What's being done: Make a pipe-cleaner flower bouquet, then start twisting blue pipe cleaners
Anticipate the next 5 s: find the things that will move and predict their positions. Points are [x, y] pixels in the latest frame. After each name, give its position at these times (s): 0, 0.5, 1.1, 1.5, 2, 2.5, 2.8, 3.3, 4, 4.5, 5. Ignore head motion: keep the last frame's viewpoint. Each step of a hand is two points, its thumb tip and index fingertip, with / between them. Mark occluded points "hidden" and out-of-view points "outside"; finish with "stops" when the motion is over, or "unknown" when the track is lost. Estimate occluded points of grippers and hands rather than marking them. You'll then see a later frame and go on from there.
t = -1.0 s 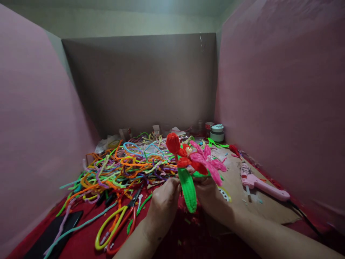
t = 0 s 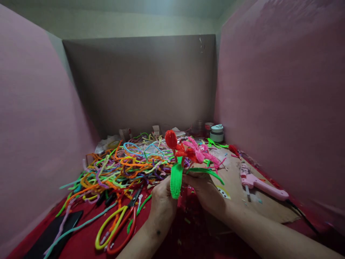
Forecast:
pipe-cleaner flower bouquet: [186, 160] [185, 161] [189, 154] [176, 166] [172, 166] [186, 155] [197, 143] [182, 143] [182, 147] [185, 153] [185, 147]
left hand: [179, 183]/[182, 187] [179, 184]/[183, 188] [176, 176]/[176, 177] [171, 175]/[171, 177] [174, 173]/[173, 182] [175, 170]/[176, 172] [181, 169]/[182, 169] [179, 163]/[174, 162] [201, 159]/[200, 160] [203, 162]/[203, 163] [196, 169]/[193, 172]
right hand: [181, 176]/[178, 181] [180, 179]/[182, 186] [184, 172]/[181, 178] [180, 189]/[183, 193] [183, 187]/[186, 190] [193, 172]/[195, 179] [202, 162]/[202, 167] [190, 159]/[192, 164] [191, 168]/[189, 168] [195, 165]/[195, 167] [193, 163]/[196, 163]

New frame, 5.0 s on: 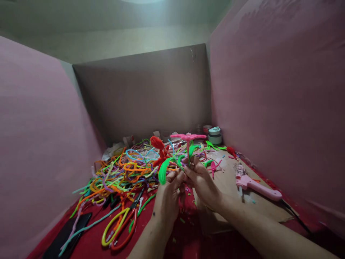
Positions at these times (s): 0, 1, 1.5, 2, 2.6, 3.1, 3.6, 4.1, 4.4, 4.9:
pipe-cleaner flower bouquet: [177, 153] [173, 156] [171, 156] [170, 154] [167, 155] [168, 154] [162, 150] [163, 153] [165, 156] [160, 155]
small yellow tape roll with white spotted core: [211, 199] [211, 199] [211, 199] [211, 199] [211, 199] [211, 199] [211, 199] [207, 201] [199, 187] [181, 178]
left hand: [186, 173]/[185, 175] [183, 173]/[181, 183] [183, 173]/[183, 179] [182, 170]/[180, 183] [181, 172]/[179, 185] [182, 171]/[180, 185] [179, 170]/[179, 175] [174, 169]/[174, 172] [176, 174]/[177, 176] [171, 172]/[171, 173]
right hand: [184, 167]/[187, 167] [178, 179]/[177, 180] [176, 179]/[177, 172] [177, 176]/[174, 183] [176, 179]/[171, 184] [176, 181]/[173, 188] [177, 179]/[174, 184] [215, 209]/[202, 193] [203, 191]/[196, 173] [182, 179]/[181, 170]

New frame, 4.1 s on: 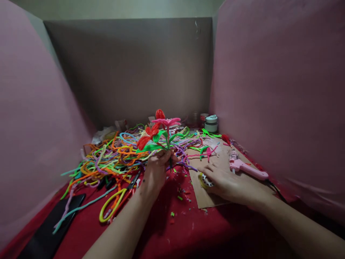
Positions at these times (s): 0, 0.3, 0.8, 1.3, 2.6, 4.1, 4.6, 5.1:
pipe-cleaner flower bouquet: [163, 135] [165, 138] [160, 137] [167, 138] [177, 144] [191, 147] [183, 143] [187, 147]
small yellow tape roll with white spotted core: [205, 181] [200, 167] [183, 159] [187, 159] hidden hidden hidden hidden
left hand: [173, 151]/[174, 154] [176, 156]/[176, 158] [171, 154]/[170, 155] [176, 156]/[178, 157] [183, 160]/[184, 166] [186, 163]/[186, 167] [182, 163]/[180, 171] [185, 167]/[183, 175]
right hand: [210, 188]/[199, 175] [201, 172]/[194, 156] [181, 161]/[179, 153] [186, 163]/[181, 153] [186, 158]/[185, 165] [182, 162]/[186, 166] [182, 166]/[181, 167] [184, 170]/[180, 164]

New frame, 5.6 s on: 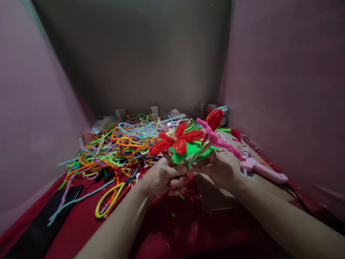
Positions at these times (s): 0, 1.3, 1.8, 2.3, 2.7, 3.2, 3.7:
pipe-cleaner flower bouquet: [194, 142] [195, 134] [198, 134] [202, 139] [196, 132] [196, 132] [201, 130]
left hand: [188, 170]/[185, 174] [183, 160]/[187, 157] [186, 159]/[187, 164] [188, 161]/[186, 171] [188, 157]/[186, 163] [185, 162]/[189, 160] [188, 158]/[189, 161]
right hand: [190, 169]/[189, 162] [186, 153]/[182, 149] [188, 159]/[181, 153] [193, 161]/[185, 158] [191, 154]/[183, 155] [187, 154]/[183, 153] [190, 153]/[186, 157]

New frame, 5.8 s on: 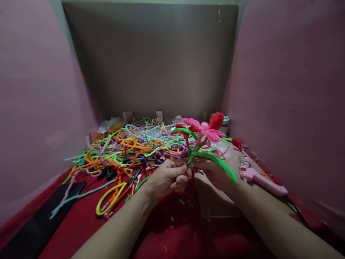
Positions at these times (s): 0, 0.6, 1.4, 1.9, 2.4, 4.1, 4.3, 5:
pipe-cleaner flower bouquet: [197, 141] [200, 142] [195, 138] [204, 140] [204, 140] [197, 139] [196, 138] [197, 141]

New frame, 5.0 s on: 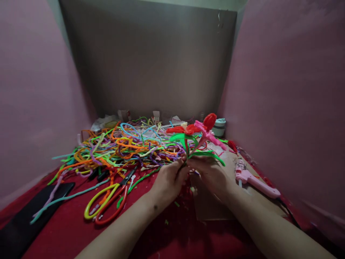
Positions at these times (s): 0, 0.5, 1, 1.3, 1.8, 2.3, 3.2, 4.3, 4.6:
left hand: [190, 167]/[189, 177] [189, 163]/[187, 174] [190, 164]/[192, 171] [186, 166]/[189, 166] [189, 162]/[189, 169] [187, 165]/[190, 174] [192, 168]/[188, 168] [189, 170]/[189, 172] [190, 167]/[190, 178]
right hand: [189, 160]/[184, 161] [188, 161]/[188, 159] [190, 160]/[185, 161] [190, 159]/[185, 156] [189, 157]/[187, 169] [189, 161]/[188, 171] [189, 158]/[189, 162] [188, 157]/[184, 159] [189, 158]/[180, 157]

